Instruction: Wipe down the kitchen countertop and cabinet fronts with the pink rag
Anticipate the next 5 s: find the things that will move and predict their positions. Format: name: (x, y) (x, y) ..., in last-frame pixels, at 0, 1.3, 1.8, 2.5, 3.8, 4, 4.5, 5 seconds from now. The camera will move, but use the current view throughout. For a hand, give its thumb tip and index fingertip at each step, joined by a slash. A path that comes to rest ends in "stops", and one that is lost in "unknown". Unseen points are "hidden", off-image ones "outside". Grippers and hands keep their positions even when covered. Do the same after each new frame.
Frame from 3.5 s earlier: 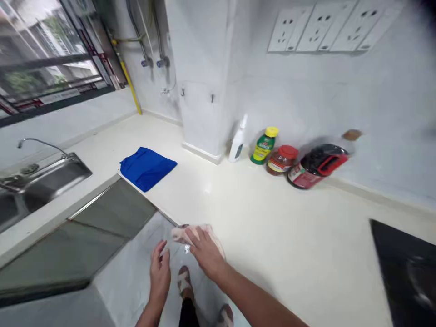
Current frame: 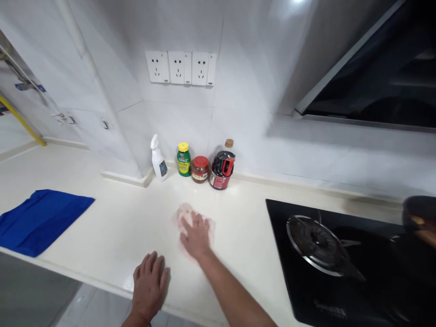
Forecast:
pink rag with purple patch: (192, 229) (245, 227) (171, 227) (253, 261) (164, 296) (211, 306) outside outside
left hand: (164, 271)/(163, 259) (164, 271)/(164, 261) (163, 275)/(161, 260) (134, 278)/(137, 265) (115, 312)/(123, 300) (150, 308)/(153, 294) (196, 298)/(194, 285) (194, 278)/(193, 270)
right hand: (182, 236)/(182, 220) (237, 224)/(242, 214) (159, 234)/(161, 219) (243, 262)/(246, 247) (169, 318)/(159, 302) outside/(210, 311) outside outside/(364, 306)

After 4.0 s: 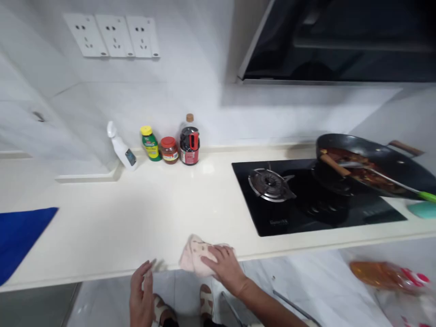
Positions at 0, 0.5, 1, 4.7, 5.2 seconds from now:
pink rag with purple patch: (202, 256) (279, 242) (306, 221) (217, 231) (160, 248)
left hand: (149, 274)/(150, 266) (186, 253)/(184, 246) (182, 241)/(181, 236) (221, 237)/(218, 223) (172, 244)/(168, 234)
right hand: (211, 276)/(201, 259) (299, 255)/(287, 241) (295, 229)/(295, 214) (242, 233)/(241, 224) (244, 236)/(244, 225)

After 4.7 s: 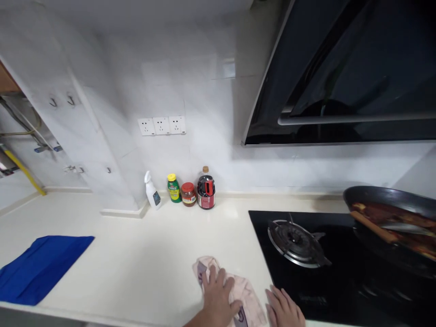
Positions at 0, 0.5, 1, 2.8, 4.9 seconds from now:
pink rag with purple patch: (232, 292) (169, 298) hidden (148, 315) (169, 248)
left hand: (236, 303)/(233, 282) (181, 297)/(178, 282) unknown
right hand: (266, 305)/(264, 291) (268, 311)/(268, 294) (269, 310)/(268, 294) (270, 315)/(269, 295) unknown

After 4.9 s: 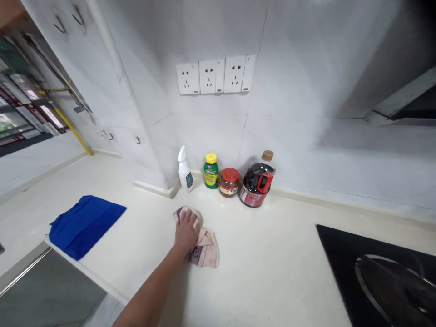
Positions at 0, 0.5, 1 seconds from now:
pink rag with purple patch: (198, 241) (202, 291) (239, 277)
left hand: (197, 225)/(197, 216) (211, 294)/(208, 271) (228, 292)/(228, 270)

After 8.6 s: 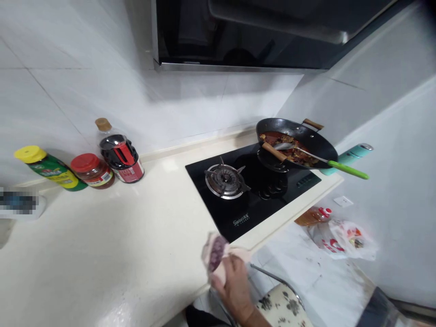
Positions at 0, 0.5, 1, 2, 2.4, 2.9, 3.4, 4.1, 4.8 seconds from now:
pink rag with purple patch: (221, 257) (202, 231) (171, 186) (191, 215) (187, 271) (119, 222) outside (186, 228) outside
right hand: (216, 273)/(222, 257) (200, 245)/(201, 229) (161, 194)/(168, 181) (193, 230)/(191, 216) (185, 291)/(182, 274) (108, 227)/(115, 211) outside (179, 235)/(187, 217) outside

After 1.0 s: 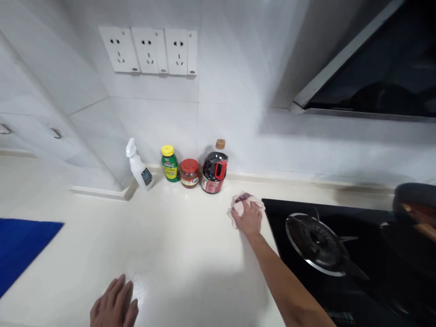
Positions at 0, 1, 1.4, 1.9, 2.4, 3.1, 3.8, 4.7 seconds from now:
pink rag with purple patch: (245, 209) (262, 252) (242, 315) (192, 218) (133, 269) (253, 264) outside outside
right hand: (234, 212)/(243, 202) (260, 272)/(262, 254) outside/(236, 313) (185, 217)/(192, 206) (121, 294)/(120, 266) (244, 266)/(255, 252) outside outside

